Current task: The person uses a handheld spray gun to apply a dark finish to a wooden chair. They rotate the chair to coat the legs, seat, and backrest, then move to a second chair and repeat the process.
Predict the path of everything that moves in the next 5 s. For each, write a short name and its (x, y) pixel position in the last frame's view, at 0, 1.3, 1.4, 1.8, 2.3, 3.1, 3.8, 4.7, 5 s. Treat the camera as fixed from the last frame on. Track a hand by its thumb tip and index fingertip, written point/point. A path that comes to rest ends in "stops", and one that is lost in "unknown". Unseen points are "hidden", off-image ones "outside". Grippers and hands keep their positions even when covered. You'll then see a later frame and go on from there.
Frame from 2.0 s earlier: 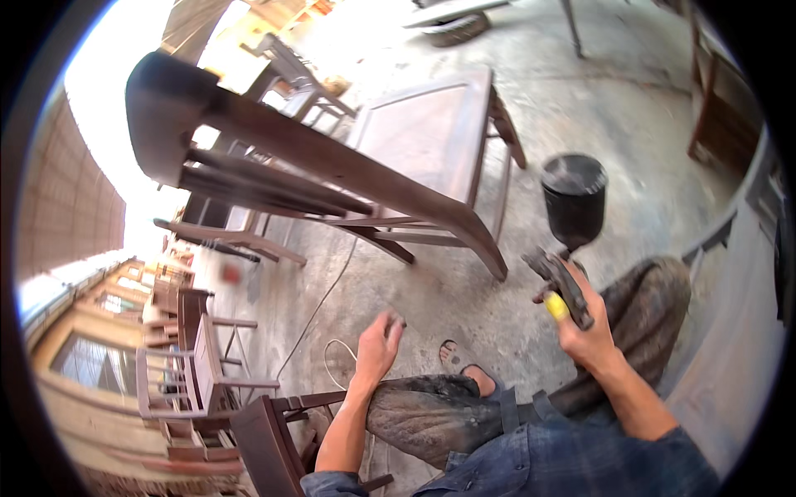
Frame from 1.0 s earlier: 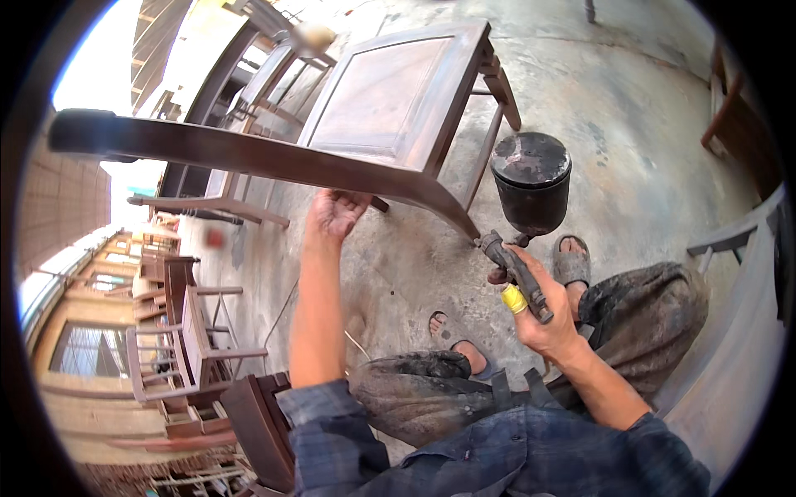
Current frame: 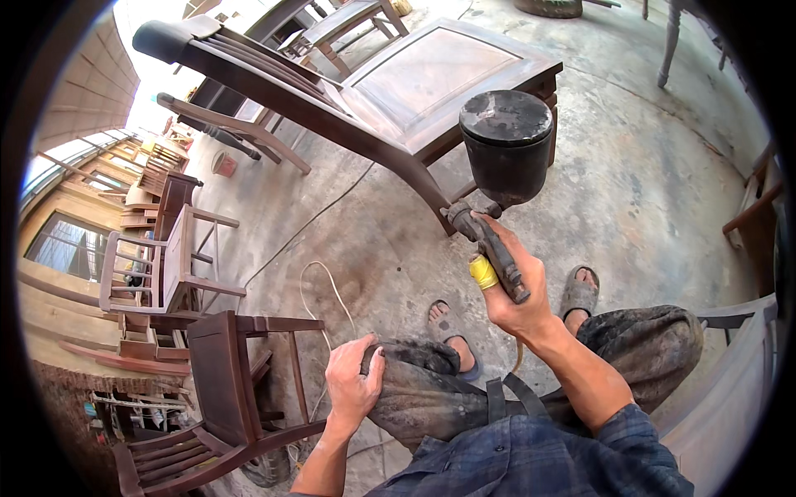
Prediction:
spray gun with black cup: (494, 203) (487, 200) (488, 213) (494, 227) (488, 182) (500, 165) (603, 123) (636, 129) (613, 147)
wooden slat-back chair: (398, 106) (398, 106) (398, 106) (398, 106) (398, 106) (398, 106) (398, 106) (368, 141) (343, 188)
left hand: (378, 354)/(372, 338) (381, 352)/(376, 338) (381, 352)/(376, 339) (383, 353)/(377, 341) (386, 352)/(380, 339) (398, 352)/(385, 335) (437, 128)/(453, 152) (332, 194)/(351, 204) (280, 234)/(305, 240)
right hand: (476, 264)/(480, 216) (467, 259)/(472, 213) (470, 264)/(473, 220) (479, 279)/(479, 239) (463, 257)/(462, 208) (482, 236)/(479, 193) (582, 176)/(588, 132) (614, 169)/(616, 137) (603, 193)/(598, 162)

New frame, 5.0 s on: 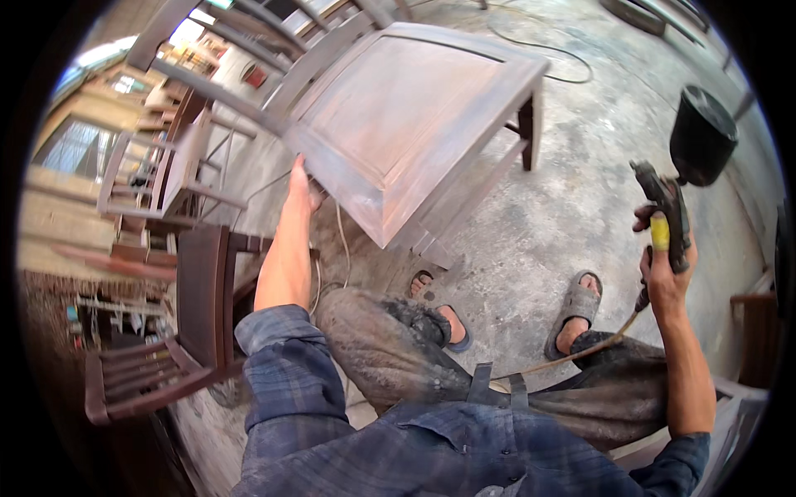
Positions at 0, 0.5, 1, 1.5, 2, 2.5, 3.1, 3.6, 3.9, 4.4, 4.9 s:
spray gun with black cup: (680, 180) (648, 185) (682, 242) (614, 223) (589, 223) (612, 222) (538, 217) (564, 218) (595, 220) (528, 220) (505, 220)
wooden slat-back chair: (379, 118) (372, 120) (445, 81) stops
left hand: (299, 150)/(324, 162) (384, 177)/(405, 184) (587, 316)/(577, 292) (477, 406)/(501, 393) (476, 417)/(501, 410) (476, 415)/(500, 410) (478, 425)/(505, 414) (477, 420)/(506, 413) (476, 420)/(507, 414) (476, 425)/(505, 416) (473, 427)/(501, 420)
right hand: (656, 221)/(660, 187) (632, 229)/(628, 195) (641, 262)/(657, 237) (580, 246)/(592, 224) (555, 252)/(568, 226) (579, 243)/(593, 224) (512, 249)/(522, 224) (534, 246)/(544, 223) (564, 240)/(577, 222) (501, 252)/(513, 224) (481, 254)/(490, 229)

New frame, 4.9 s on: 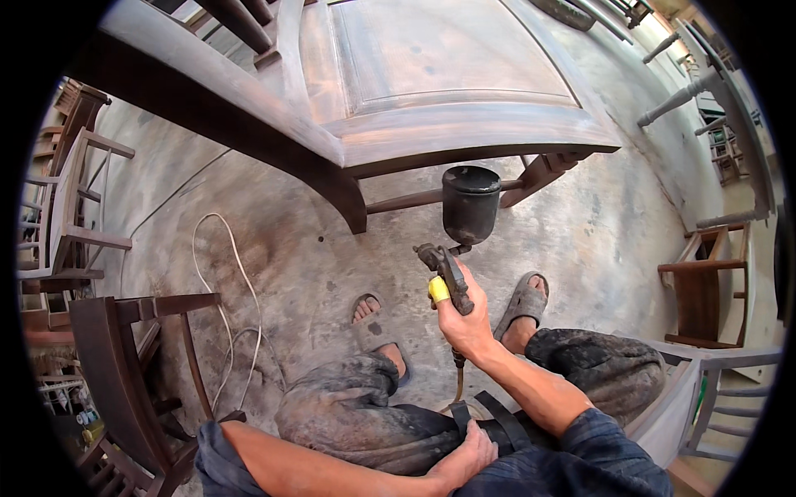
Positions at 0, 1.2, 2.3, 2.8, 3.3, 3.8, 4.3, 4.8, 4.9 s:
spray gun with black cup: (458, 246) (561, 238) (523, 246) (487, 250) (523, 252) (575, 240) (660, 242) (631, 226) (633, 229)
wooden slat-back chair: (404, 81) (404, 81) (404, 81) (404, 81) (404, 81) (404, 81) (349, 46) (329, 52) (329, 67)
left hand: (464, 457)/(488, 441) (458, 450)/(488, 439) (466, 457)/(493, 442) (457, 455)/(491, 444) (464, 452)/(495, 437) (280, 90)/(95, 110) (144, 70)/(124, 81) (414, 163)/(400, 88) (414, 165)/(412, 96)
right hand: (436, 291)/(439, 258) (531, 259)/(540, 239) (494, 279)/(502, 251) (466, 291)/(471, 261) (493, 285)/(501, 256) (541, 286)/(547, 249) (630, 273)/(639, 242) (611, 275)/(617, 236) (611, 277)/(617, 237)

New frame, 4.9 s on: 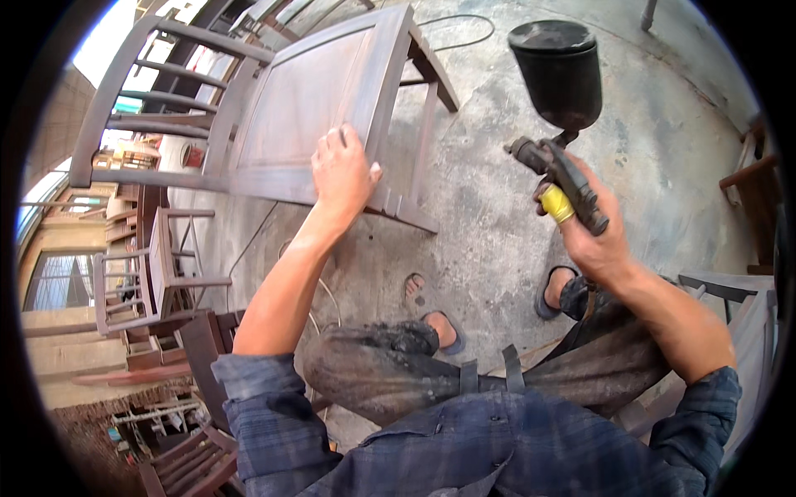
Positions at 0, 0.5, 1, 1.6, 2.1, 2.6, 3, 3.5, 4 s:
spray gun with black cup: (557, 137) (566, 161) (520, 152) (484, 162) (500, 133) (470, 191) (447, 230) (472, 191) (500, 137)
wooden slat-back chair: (298, 124) (304, 118) (329, 135) (331, 150) (337, 154) (335, 154) (338, 154) (335, 147) hidden
left hand: (374, 166)/(345, 122) (367, 187)/(350, 153) (308, 203)/(292, 184) (298, 199)/(285, 179) stops
right hand: (546, 198)/(545, 153) (554, 207)/(545, 171) (510, 195)/(506, 162) (480, 203)/(475, 181) (492, 172)/(490, 147) (474, 234)/(468, 207) (458, 276)/(444, 245) (477, 237)/(469, 211) (495, 178)/(492, 155)

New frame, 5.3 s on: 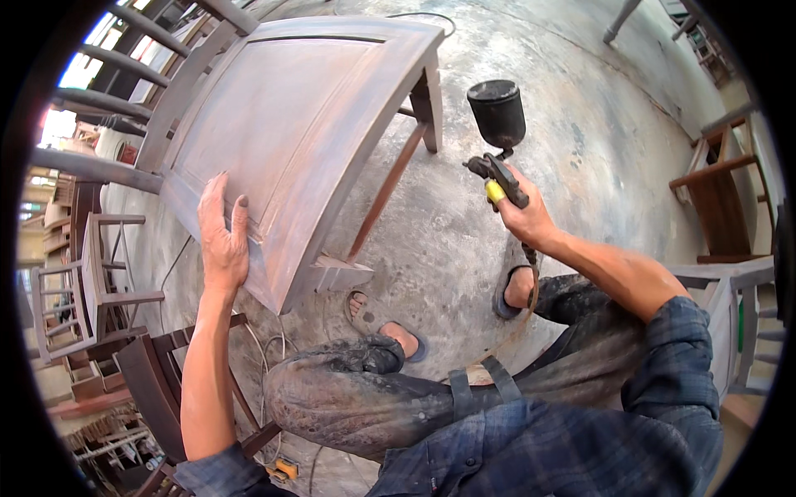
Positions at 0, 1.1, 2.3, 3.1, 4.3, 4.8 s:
spray gun with black cup: (498, 152) (446, 236) (450, 234) (350, 241) (402, 194) (349, 233)
wooden slat-back chair: (280, 130) (268, 146) (252, 126) (206, 113) stops
left hand: (243, 200)/(225, 175) (241, 193)/(223, 169) (286, 233)/(265, 179) (176, 174)/(159, 132) (169, 168)/(151, 136) (168, 168)/(150, 136)
right hand: (489, 191)/(486, 167) (462, 282)/(446, 254) (448, 285)/(441, 249) (368, 296)/(346, 259) (397, 256)/(388, 216) (372, 292)/(346, 251)

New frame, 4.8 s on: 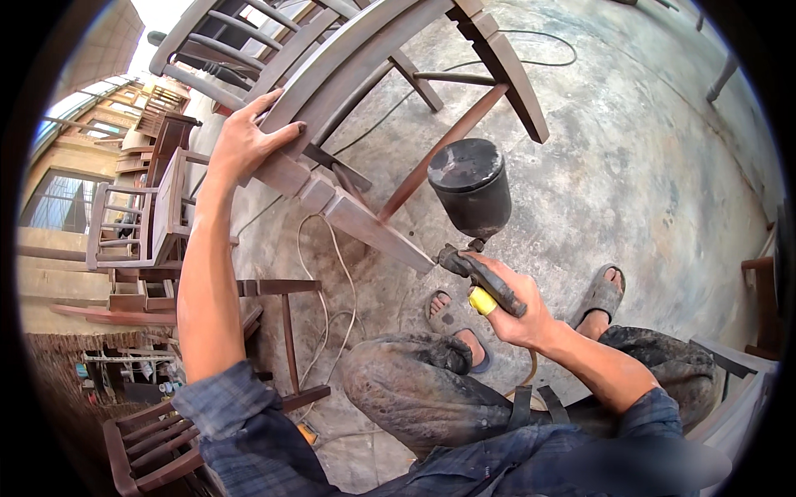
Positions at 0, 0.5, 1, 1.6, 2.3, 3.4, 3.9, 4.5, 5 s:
spray gun with black cup: (473, 239) (469, 244) (564, 181) (558, 176) (597, 125) (621, 30) (624, 17) (635, 94) (622, 178)
wooden slat-back chair: (348, 81) (337, 83) (342, 74) (339, 67) (350, 73) (343, 56) (345, 53) (342, 47) (350, 49)
right hand: (479, 298)/(466, 254) (474, 299)/(462, 256) (544, 227)/(545, 195) (547, 230)/(546, 193) (577, 168)/(576, 136) (600, 55)/(589, 44) (603, 40)/(598, 56) (616, 122)/(608, 115) (606, 195)/(602, 184)

